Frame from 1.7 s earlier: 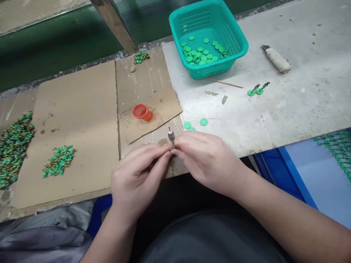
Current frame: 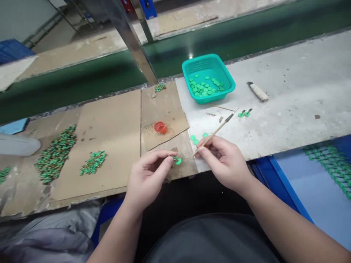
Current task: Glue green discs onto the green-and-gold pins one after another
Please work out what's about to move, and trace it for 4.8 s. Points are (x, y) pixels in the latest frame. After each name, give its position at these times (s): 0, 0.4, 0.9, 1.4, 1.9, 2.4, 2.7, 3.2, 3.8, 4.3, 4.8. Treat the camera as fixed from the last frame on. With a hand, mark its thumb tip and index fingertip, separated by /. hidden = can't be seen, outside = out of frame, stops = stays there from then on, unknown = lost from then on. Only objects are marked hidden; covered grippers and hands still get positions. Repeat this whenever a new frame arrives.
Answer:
wooden-handled needle glue applicator: (216, 132) (209, 139) (246, 159) (267, 166) (217, 195) (231, 170) (199, 145) (196, 152) (207, 159) (192, 155) (192, 123)
green-and-gold pin with green disc base: (177, 160) (177, 175) (214, 129) (232, 110) (233, 115) stops
green disc: (196, 142) (196, 142) (196, 142) (196, 142) (196, 142) (196, 142) (193, 142) (193, 147) (194, 154) (179, 150) (180, 148)
left hand: (176, 156)/(176, 156) (174, 163)/(177, 170) (221, 121)/(220, 124) (245, 105)/(236, 107) (217, 166)/(215, 183) (201, 183)/(204, 186) (172, 191)/(184, 187) (154, 175)/(163, 173) (154, 140)/(150, 130) (160, 157)/(163, 151) (171, 151)/(173, 150)
right hand: (198, 148)/(197, 152) (196, 153)/(195, 160) (231, 166)/(227, 170) (255, 171)/(249, 175) (218, 186)/(212, 163) (212, 147)/(201, 151) (191, 140)/(188, 142) (184, 145)/(179, 148) (195, 156)/(189, 157) (181, 147)/(173, 149) (175, 117)/(174, 113)

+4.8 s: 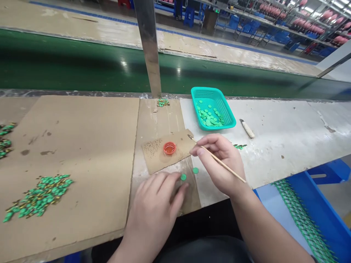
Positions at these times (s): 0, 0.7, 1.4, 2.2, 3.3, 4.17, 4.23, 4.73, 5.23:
wooden-handled needle glue applicator: (218, 160) (192, 136) (200, 155) (205, 143) (200, 189) (214, 183) (214, 182) (214, 180) (199, 132)
left hand: (182, 183)/(182, 181) (177, 193)/(183, 183) (177, 196)/(183, 181) (177, 192)/(183, 181) (176, 193)/(183, 182) stops
right hand: (197, 149)/(198, 146) (168, 140)/(175, 151) (177, 151)/(177, 158) (187, 146)/(190, 154) (189, 182)/(184, 186) (191, 178)/(187, 182) (190, 178)/(188, 181) (195, 178)/(190, 176) (173, 140)/(177, 148)

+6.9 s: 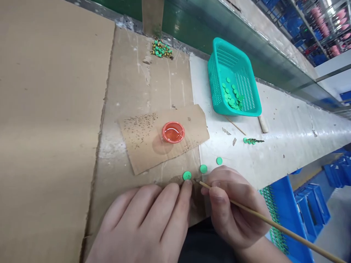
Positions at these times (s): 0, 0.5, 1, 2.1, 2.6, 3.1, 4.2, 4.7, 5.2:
wooden-handled needle glue applicator: (255, 214) (256, 211) (255, 212) (226, 190) (224, 195) (252, 200) (255, 207) (258, 203) (253, 209)
right hand: (214, 186)/(209, 198) (211, 186)/(208, 195) (219, 187)/(216, 197) (197, 172)/(195, 169) (202, 173)/(194, 179) (217, 178)/(216, 168) (202, 186)/(200, 192) (205, 186)/(203, 190) (201, 186)/(197, 190)

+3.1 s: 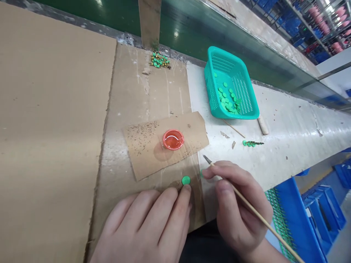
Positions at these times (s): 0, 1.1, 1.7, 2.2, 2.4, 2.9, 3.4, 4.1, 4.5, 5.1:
wooden-handled needle glue applicator: (248, 205) (251, 211) (254, 207) (249, 214) (253, 208) (236, 220) (241, 219) (235, 219) (212, 220) (244, 230)
right hand: (215, 182)/(212, 173) (200, 191)/(197, 197) (203, 191)/(200, 195) (199, 190)/(194, 194) (200, 191)/(195, 189) (202, 198)/(193, 197) (205, 197)/(199, 197) (211, 198)/(200, 200) (197, 206)/(194, 219) (219, 225)/(216, 216)

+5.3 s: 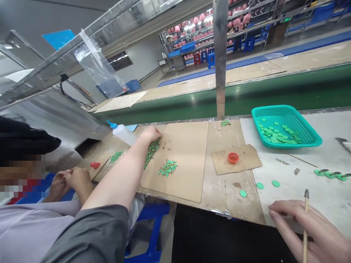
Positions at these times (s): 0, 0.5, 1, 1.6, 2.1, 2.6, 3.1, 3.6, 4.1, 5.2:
wooden-handled needle glue applicator: (305, 232) (311, 250) (314, 236) (287, 196) (286, 184) (317, 186) (317, 189) (299, 190) (273, 177) (273, 172)
green-and-gold pin: hidden (229, 190) (259, 212) (238, 183) (245, 184) (246, 185) (247, 185) (248, 186) (254, 188) (254, 188)
left hand: (166, 121)/(162, 123) (223, 186)/(228, 182) (248, 212)/(258, 196) (235, 181)/(236, 186) (244, 183)/(244, 185) (242, 184)/(247, 184) (243, 185)/(247, 185) (243, 187)/(249, 188) stops
right hand: (273, 218)/(272, 213) (265, 211)/(264, 214) (261, 219)/(273, 215) (277, 209)/(266, 174) (279, 194)/(283, 194) (297, 185)/(282, 183) (294, 186)/(290, 193) (282, 190)/(276, 194) (260, 187)/(258, 192) (261, 183)/(263, 191)

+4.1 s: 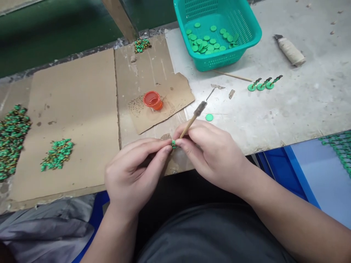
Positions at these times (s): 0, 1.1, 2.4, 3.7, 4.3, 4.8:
wooden-handled needle glue applicator: (192, 119) (192, 111) (191, 120) (219, 115) (208, 128) (273, 163)
green disc: (174, 145) (174, 145) (174, 146) (154, 175) hidden (236, 95)
green-and-gold pin: (173, 145) (173, 145) (172, 145) (131, 175) hidden (242, 84)
left hand: (167, 147)/(172, 144) (167, 147)/(173, 143) (165, 148)/(172, 144) (138, 159)/(142, 163) unknown
right hand: (176, 141)/(174, 150) (177, 136)/(181, 146) (174, 138)/(176, 149) (191, 134)/(195, 141) (183, 141)/(188, 149) (256, 168)/(247, 172)

